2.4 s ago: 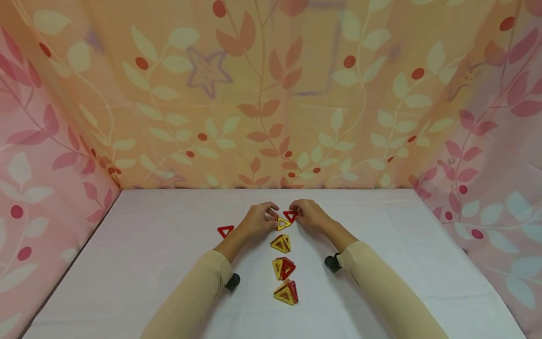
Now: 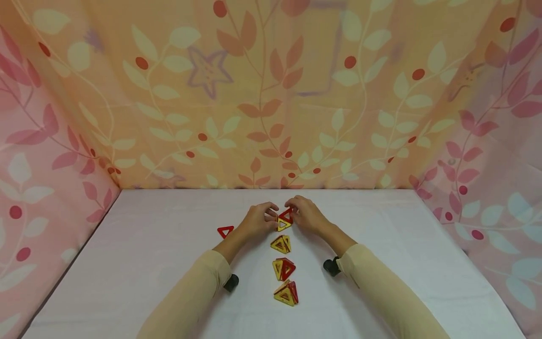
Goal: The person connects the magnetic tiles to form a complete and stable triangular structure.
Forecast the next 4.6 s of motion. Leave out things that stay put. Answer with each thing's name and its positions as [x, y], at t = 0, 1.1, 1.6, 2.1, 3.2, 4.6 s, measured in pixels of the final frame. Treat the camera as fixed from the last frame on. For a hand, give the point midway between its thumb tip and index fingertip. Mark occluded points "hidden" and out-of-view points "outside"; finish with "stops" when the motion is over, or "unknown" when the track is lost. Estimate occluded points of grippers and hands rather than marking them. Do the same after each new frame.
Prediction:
left hand: [278, 218] [278, 217] [279, 216] [276, 219] [275, 215] [222, 220]
right hand: [286, 212] [284, 220] [282, 221] [283, 223] [284, 220] [285, 225]

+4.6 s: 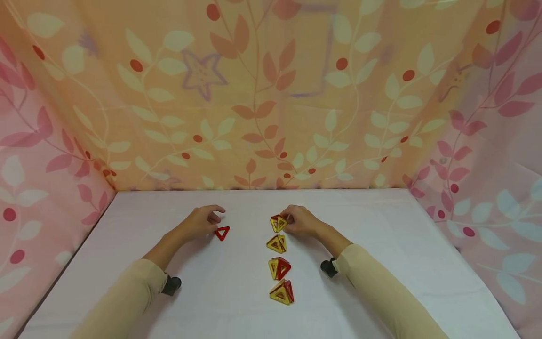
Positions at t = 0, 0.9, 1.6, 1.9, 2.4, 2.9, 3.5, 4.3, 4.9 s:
red triangular magnetic tile: [222, 233] [222, 232] [236, 230] [243, 229] [252, 227] [258, 226] [262, 226] [266, 226] [269, 226]
left hand: [218, 220] [217, 228] [230, 225] [238, 224] [248, 223] [254, 223] [259, 223] [262, 223] [264, 222]

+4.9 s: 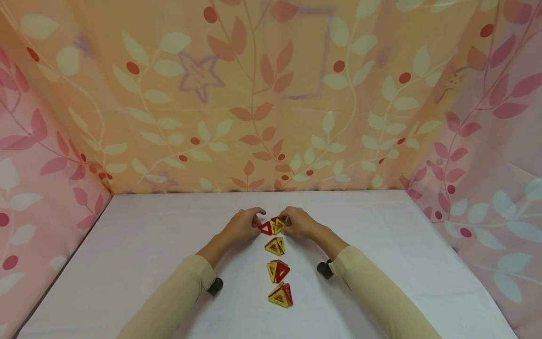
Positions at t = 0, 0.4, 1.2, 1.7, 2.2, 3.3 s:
left hand: [262, 224] [262, 220] [268, 216] stops

